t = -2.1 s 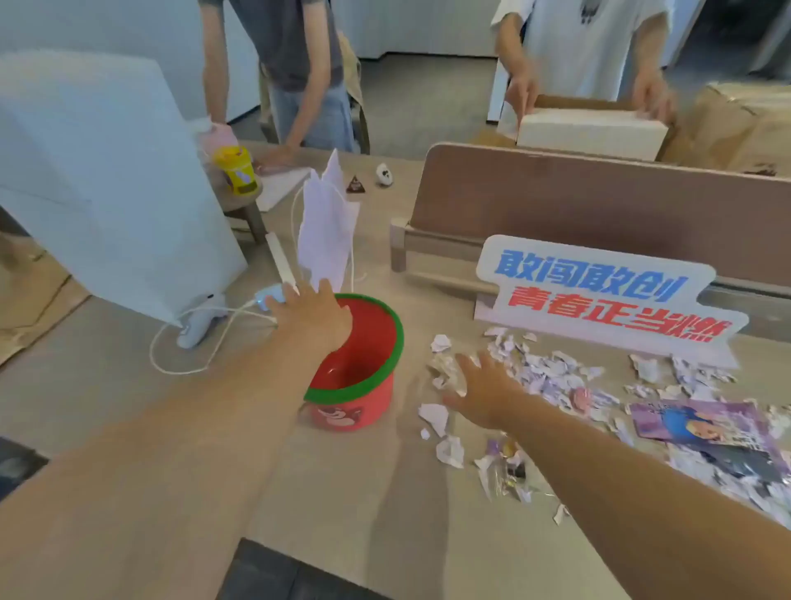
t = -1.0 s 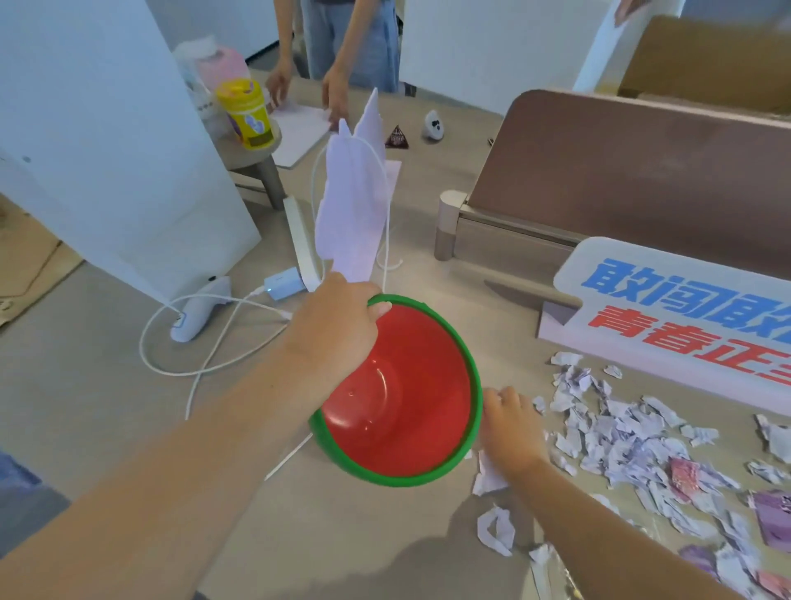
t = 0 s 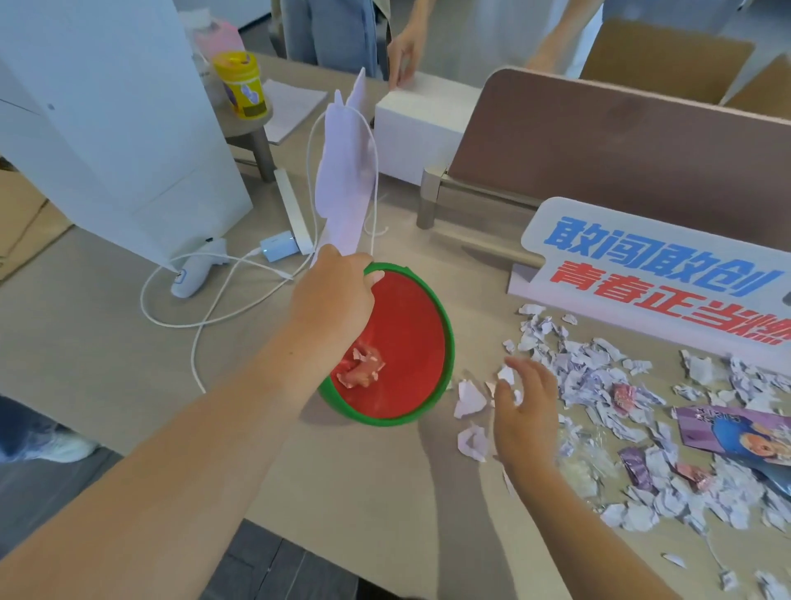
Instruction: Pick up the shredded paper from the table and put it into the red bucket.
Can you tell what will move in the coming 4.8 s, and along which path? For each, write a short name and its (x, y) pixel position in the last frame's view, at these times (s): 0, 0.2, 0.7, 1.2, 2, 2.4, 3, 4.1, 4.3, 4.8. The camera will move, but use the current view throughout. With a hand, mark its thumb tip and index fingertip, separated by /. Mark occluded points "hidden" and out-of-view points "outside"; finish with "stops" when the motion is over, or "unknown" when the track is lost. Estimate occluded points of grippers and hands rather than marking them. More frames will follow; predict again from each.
red bucket with green rim: (384, 346) (388, 340) (388, 332) (384, 327) (398, 368) (431, 370) (423, 386) (446, 403) (442, 410) (486, 430)
clear plastic wrapper: (586, 460) (586, 460) (586, 460) (586, 460) (407, 366) hidden hidden (463, 436) (471, 442) (510, 453)
left hand: (378, 260)/(370, 265) (380, 255)/(369, 263) (381, 247)/(368, 262) (376, 249)/(365, 268) (398, 279)/(382, 299) (422, 281)/(408, 305) (435, 295)/(420, 315) (474, 318)/(445, 332) (489, 333)/(463, 340) (505, 340)/(487, 353)
right hand: (502, 380)/(503, 355) (490, 385)/(524, 360) (441, 388)/(445, 386) (518, 310)/(511, 315) (517, 215)/(510, 225) (392, 345)/(401, 342) (428, 375)/(433, 358) (546, 460)/(540, 460) (539, 519)/(529, 509) (510, 415)/(504, 405)

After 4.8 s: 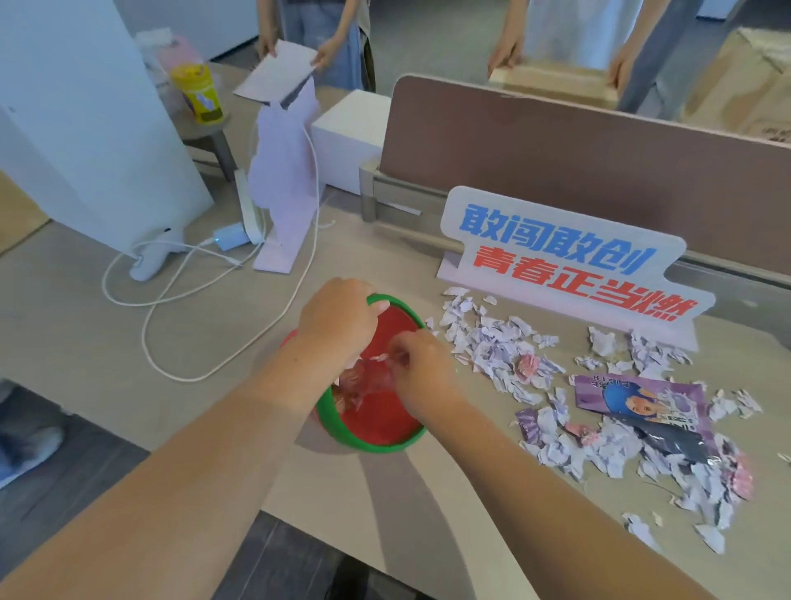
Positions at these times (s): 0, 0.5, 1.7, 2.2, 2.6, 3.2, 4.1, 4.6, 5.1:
red bucket with green rim: (368, 375) (360, 323) (354, 337) (338, 335) (344, 306) (341, 265) (397, 273) stops
clear plastic wrapper: (358, 379) (367, 325) (357, 338) (333, 340) hidden hidden hidden hidden hidden
left hand: (383, 297)/(372, 310) (373, 252)/(363, 261) (361, 263)/(354, 284) (340, 253)/(336, 264) (362, 237)/(351, 255) (369, 211)/(360, 228) (431, 211)/(426, 216) (439, 221)/(427, 234) (438, 218)/(426, 233)
right hand: (387, 360)/(385, 353) (457, 302)/(456, 307) (409, 288)/(402, 295) (357, 288)/(328, 306) (447, 312)/(424, 318) (432, 340)/(424, 345) (468, 305)/(482, 288) (478, 336)/(516, 310) (478, 356)/(482, 339)

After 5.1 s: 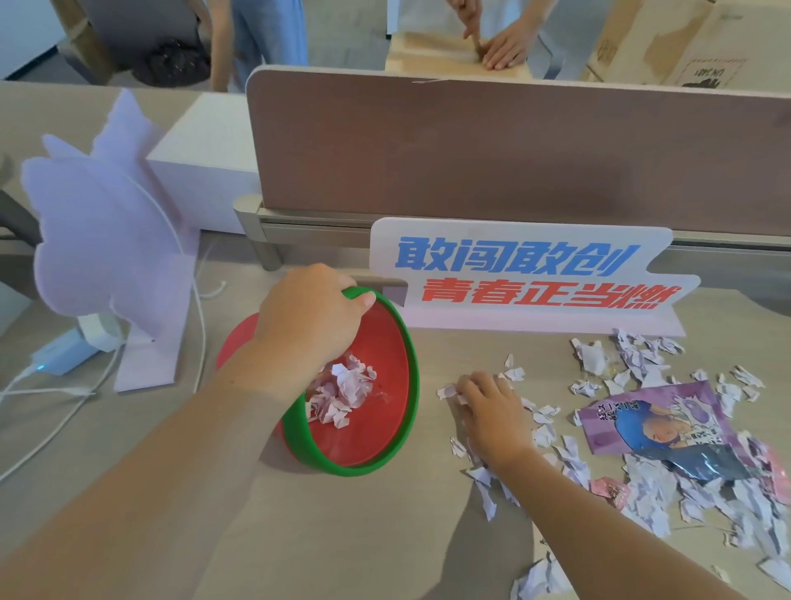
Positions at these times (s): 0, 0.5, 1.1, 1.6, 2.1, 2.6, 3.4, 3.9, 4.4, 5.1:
red bucket with green rim: (337, 382) (328, 414) (335, 482) (333, 428) (321, 417) (301, 429) (262, 475) (276, 455) (346, 468) (342, 461)
pile of shredded paper: (497, 414) (348, 418) (338, 519) (337, 450) (319, 440) (298, 459) (245, 512) (272, 486) (348, 509) (345, 493)
left hand: (368, 284)/(356, 305) (352, 308)/(348, 328) (357, 361)/(332, 410) (356, 319)/(343, 351) (329, 310)/(329, 322) (298, 318)/(301, 326) (252, 353)/(250, 382) (285, 337)/(282, 349) (363, 351)/(336, 383) (356, 341)/(350, 360)
right hand: (460, 422)/(459, 401) (370, 333)/(361, 348) (508, 406)/(498, 386) (495, 374)/(502, 367) (400, 446)/(406, 411) (444, 368)/(440, 377) (442, 382)/(432, 374) (430, 398)/(420, 397) (478, 469)/(507, 432) (477, 435)/(473, 422)

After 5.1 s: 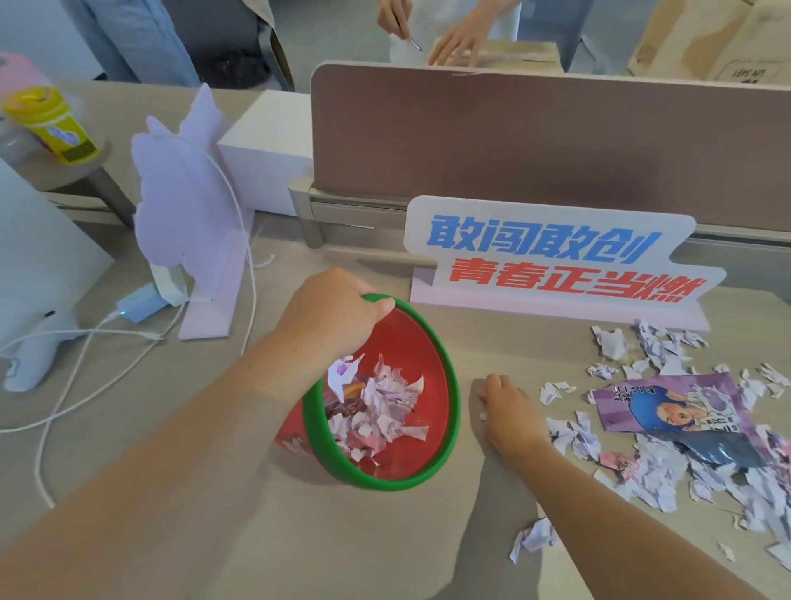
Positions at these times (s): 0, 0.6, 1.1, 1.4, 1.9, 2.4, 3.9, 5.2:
red bucket with green rim: (373, 393) (384, 414) (392, 432) (390, 424) (390, 420) (396, 426) (386, 426) (481, 445)
pile of shredded paper: (376, 408) (364, 428) (387, 451) (385, 442) (385, 441) (394, 445) (385, 449) (475, 486)
left hand: (392, 292)/(384, 311) (411, 314)/(396, 333) (419, 331)/(403, 354) (415, 324)/(393, 350) (417, 323)/(403, 336) (434, 334)/(417, 341) (432, 329)/(410, 344) (497, 336)/(469, 347)
right hand: (495, 404)/(492, 392) (374, 383)/(363, 396) (500, 405)/(498, 409) (497, 433)/(488, 434) (449, 393)/(436, 392) (427, 427)/(435, 438) (538, 421)/(543, 427) (486, 442)/(468, 411)

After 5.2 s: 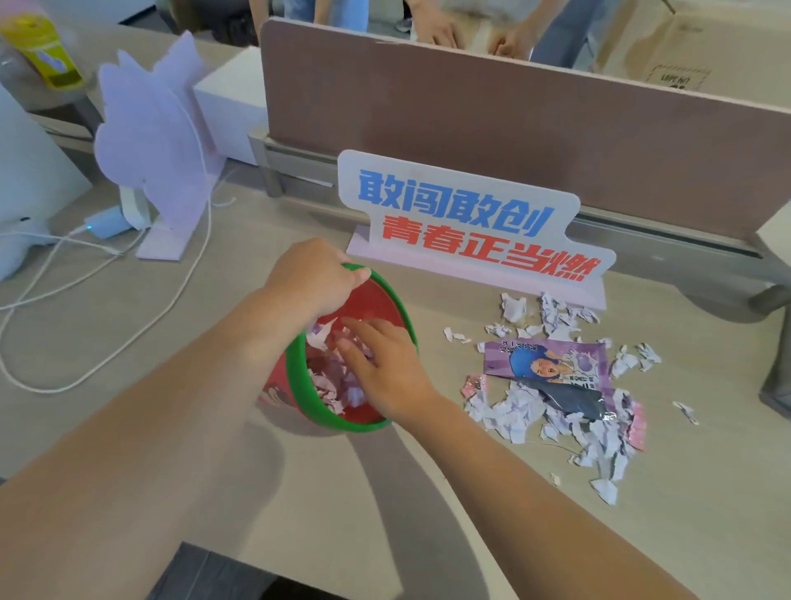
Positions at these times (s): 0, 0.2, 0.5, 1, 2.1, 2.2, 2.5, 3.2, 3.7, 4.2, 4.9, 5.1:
red bucket with green rim: (346, 350) (350, 349) (355, 344) (343, 340) (366, 357) (376, 357) (400, 356) (384, 343) (405, 346) (410, 353) (384, 338) (386, 339)
purple snack packet: (548, 370) (548, 370) (548, 370) (548, 370) (548, 370) (535, 358) (542, 361) (547, 359) (534, 305) (399, 342) (378, 349) (383, 352)
pile of shredded paper: (334, 380) (358, 366) (359, 359) (348, 355) (370, 371) (385, 371) (412, 373) (382, 354) (394, 357) hidden hidden hidden
left hand: (368, 263)/(354, 274) (372, 263)/(360, 271) (373, 259)/(360, 274) (354, 254)/(343, 278) (390, 272)/(378, 281) (390, 270)/(387, 275) (385, 267)/(381, 278) (337, 268)/(337, 301) (374, 263)/(369, 300) (397, 265)/(403, 266) (389, 258)/(378, 279) (389, 260)/(379, 277)
right hand: (340, 341)/(343, 324) (438, 316)/(430, 312) (461, 325)/(479, 320) (453, 325)/(446, 331) (515, 376)/(514, 334) (524, 374)/(518, 351) (538, 372)/(527, 363) (515, 356)/(509, 341) (539, 332)/(519, 282) (381, 380)/(360, 374) (441, 446)/(487, 404) (445, 413)/(489, 372)

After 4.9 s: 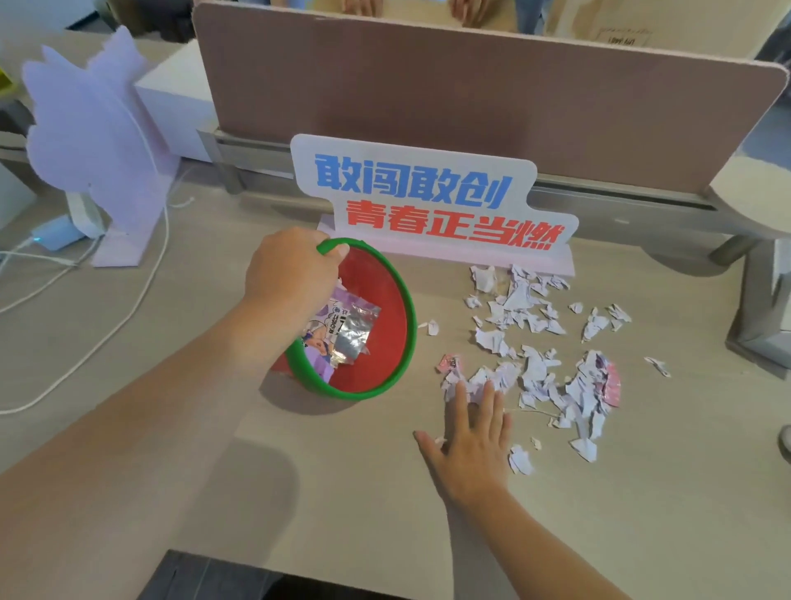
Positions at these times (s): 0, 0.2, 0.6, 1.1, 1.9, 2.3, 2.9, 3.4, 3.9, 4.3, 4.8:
red bucket with green rim: (347, 320) (349, 322) (340, 329) (345, 329) (354, 337) (346, 340) (338, 337) (331, 330) (363, 349) (381, 363) (377, 356)
purple snack packet: (337, 329) (344, 332) (337, 331) (334, 328) (353, 344) (345, 348) (324, 341) (294, 328) (370, 353) (399, 367) (393, 356)
left hand: (344, 238)/(336, 262) (344, 240)/(337, 260) (332, 250)/(317, 277) (337, 247)/(339, 261) (370, 257)/(363, 266) (350, 256)/(350, 276) (345, 252)/(346, 272) (359, 245)/(349, 260) (403, 272)/(387, 280) (386, 274)/(367, 295) (376, 266)/(359, 289)
right hand: (419, 425)/(461, 379) (421, 393)/(461, 348) (411, 347)/(422, 326) (437, 302)/(449, 329) (447, 407)/(495, 365) (462, 338)/(476, 326) (440, 301)/(441, 315) (305, 323)/(331, 311) (467, 456)/(479, 414) (438, 339)/(447, 301) (459, 324)/(456, 326)

